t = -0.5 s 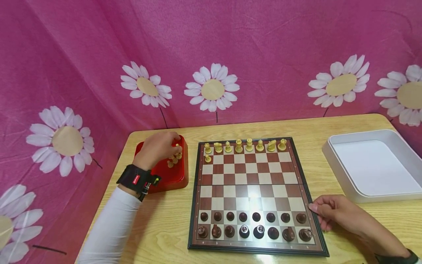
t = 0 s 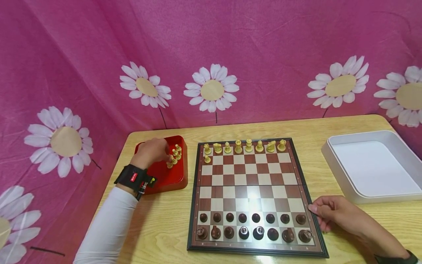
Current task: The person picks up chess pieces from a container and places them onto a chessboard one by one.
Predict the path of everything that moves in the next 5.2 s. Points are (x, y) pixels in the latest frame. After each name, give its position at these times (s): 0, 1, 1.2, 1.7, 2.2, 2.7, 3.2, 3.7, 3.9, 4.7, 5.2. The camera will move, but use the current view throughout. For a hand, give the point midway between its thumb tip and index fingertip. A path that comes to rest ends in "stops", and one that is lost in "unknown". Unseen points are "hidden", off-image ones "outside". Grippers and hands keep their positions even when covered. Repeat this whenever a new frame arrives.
white chess pawn: (169, 164) (170, 165) (170, 164) (167, 163) (170, 156) (195, 153) (214, 159) (218, 160) stops
left hand: (174, 158) (175, 162) (175, 162) (172, 159) (177, 152) (200, 149) (218, 154) (222, 157) (223, 157) (222, 156) (215, 145)

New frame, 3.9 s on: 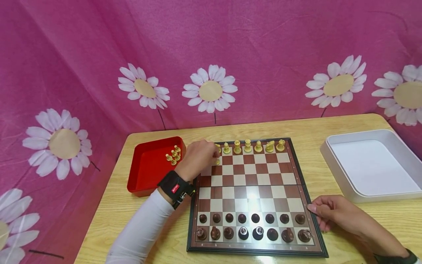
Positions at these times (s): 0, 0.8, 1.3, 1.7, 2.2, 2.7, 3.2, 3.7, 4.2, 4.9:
white chess pawn: (169, 157) (169, 157) (169, 157) (169, 157) (169, 157) (170, 158) (170, 158) (165, 153) (173, 148) (211, 152)
left hand: (222, 158) (221, 156) (214, 146) (185, 140) (173, 149) (174, 154) (173, 155) (168, 150) (176, 144) (214, 149)

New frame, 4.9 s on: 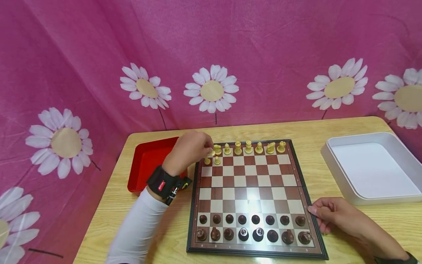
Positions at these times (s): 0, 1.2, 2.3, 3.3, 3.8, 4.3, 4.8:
white chess pawn: (212, 153) (227, 161) stops
white chess pawn: (174, 162) (174, 162) hidden (174, 163) (174, 163) (170, 150) (195, 143)
left hand: (215, 150) (231, 158) (205, 142) (176, 159) (176, 159) (173, 146) (200, 138)

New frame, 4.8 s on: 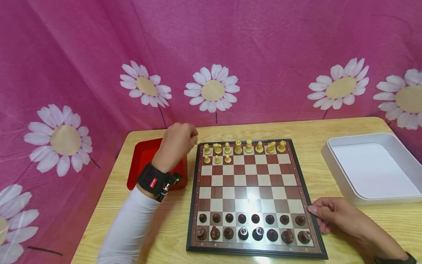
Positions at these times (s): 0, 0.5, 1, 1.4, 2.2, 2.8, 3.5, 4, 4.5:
white chess pawn: (196, 142) (225, 149) (237, 158) stops
left hand: (200, 136) (229, 144) (240, 152) (243, 156) (243, 156) (215, 136) (183, 139) (179, 150) (179, 151)

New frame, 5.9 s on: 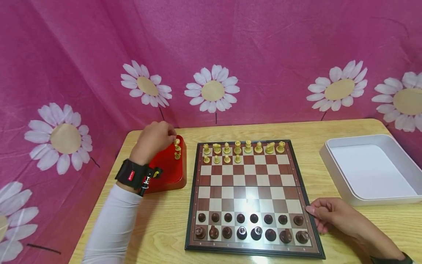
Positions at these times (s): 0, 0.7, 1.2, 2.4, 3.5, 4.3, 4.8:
white chess pawn: (177, 141) (201, 143) (226, 146) (248, 159) stops
left hand: (180, 137) (205, 139) (229, 145) (247, 155) (249, 150) (194, 134) (181, 145)

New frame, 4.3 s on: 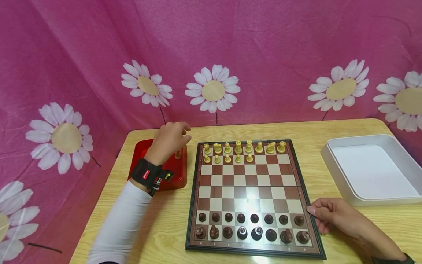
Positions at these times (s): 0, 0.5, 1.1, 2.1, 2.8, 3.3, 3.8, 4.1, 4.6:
white chess pawn: (177, 155) (177, 155) (178, 156) (176, 156) (178, 147) (201, 144) (230, 145) (247, 145) (260, 153)
left hand: (194, 134) (182, 145) (182, 155) (179, 152) (183, 144) (206, 140) (233, 140) (247, 142) (255, 148)

